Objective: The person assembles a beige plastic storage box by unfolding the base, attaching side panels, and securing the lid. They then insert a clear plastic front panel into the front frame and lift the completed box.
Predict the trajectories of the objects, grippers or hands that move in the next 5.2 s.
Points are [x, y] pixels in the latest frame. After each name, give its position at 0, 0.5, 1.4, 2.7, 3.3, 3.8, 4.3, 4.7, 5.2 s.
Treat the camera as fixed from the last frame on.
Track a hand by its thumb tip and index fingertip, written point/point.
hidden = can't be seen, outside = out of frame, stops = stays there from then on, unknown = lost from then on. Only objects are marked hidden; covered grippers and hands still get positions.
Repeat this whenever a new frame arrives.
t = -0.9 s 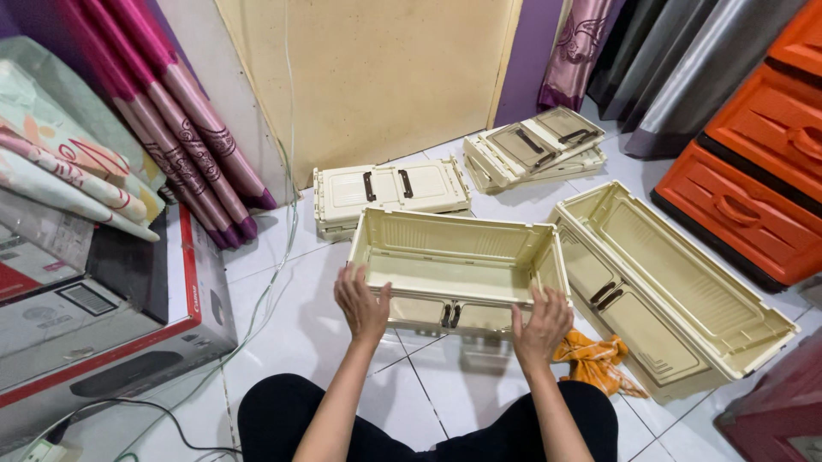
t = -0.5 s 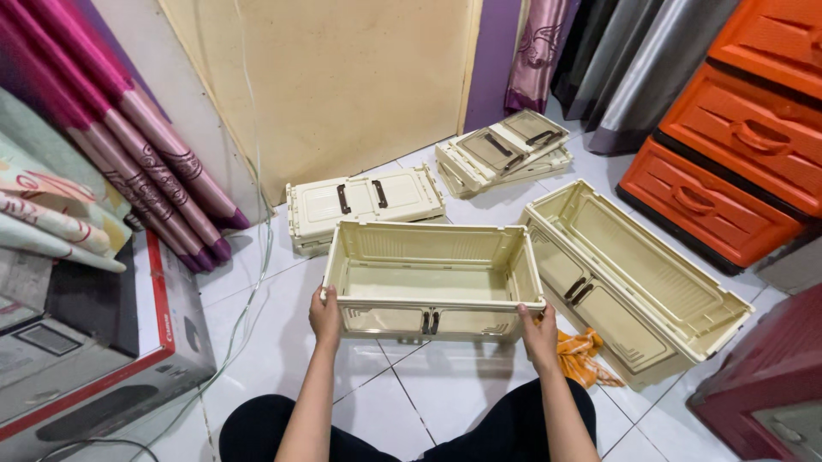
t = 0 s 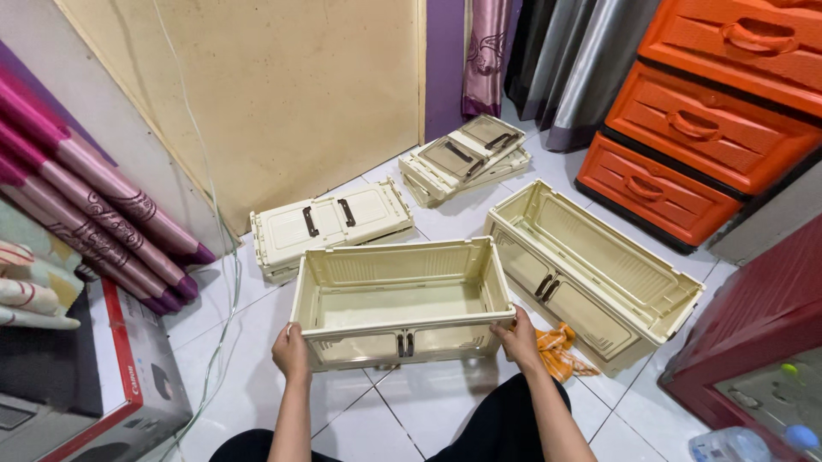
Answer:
beige plastic storage box with two doors: [402, 303] [442, 244] [624, 202] [620, 213] [577, 208] [582, 209] [581, 200] [584, 199] [592, 198]
beige plastic storage box with two doors: [588, 276] [588, 276] [588, 276] [571, 276] [551, 277] [550, 283] [553, 280] [552, 281] [560, 278]
left hand: [295, 324]/[294, 321] [303, 255]/[303, 253] [492, 134]/[493, 138] [490, 183]/[493, 190] [454, 250]/[453, 244] [462, 266]/[452, 251] [461, 267]/[453, 255] [461, 271]/[454, 257] [475, 286]/[467, 265]
right hand: [492, 327]/[505, 303] [545, 291]/[561, 267] [697, 287]/[742, 285] [712, 312]/[688, 306] [694, 259]/[668, 256] [556, 218]/[588, 198] [466, 202]/[467, 182] [466, 198]/[469, 179] [479, 212]/[486, 184]

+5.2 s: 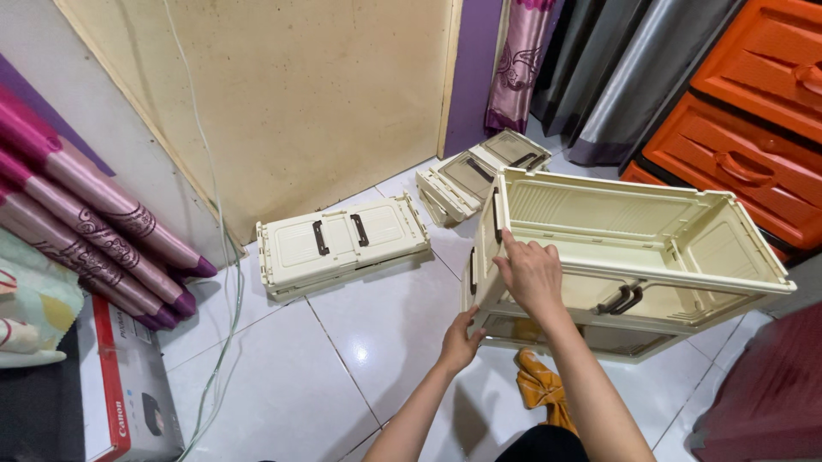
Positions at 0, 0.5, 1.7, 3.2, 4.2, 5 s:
beige plastic storage box with two doors: [623, 252] [621, 255] [617, 254] [635, 255] [636, 245] [608, 224]
beige plastic storage box with two doors: [581, 334] [584, 332] [607, 317] stops
left hand: [484, 332]/[476, 306] [489, 317]/[480, 298] [467, 297]/[470, 299] [498, 265]/[474, 241] [548, 246]/[528, 207] [714, 319]/[700, 286]
right hand: [495, 260]/[504, 230] [486, 203]/[495, 172] [490, 229]/[501, 198] [499, 217]/[512, 186] [777, 296]/[775, 293] [753, 319]/[730, 305]

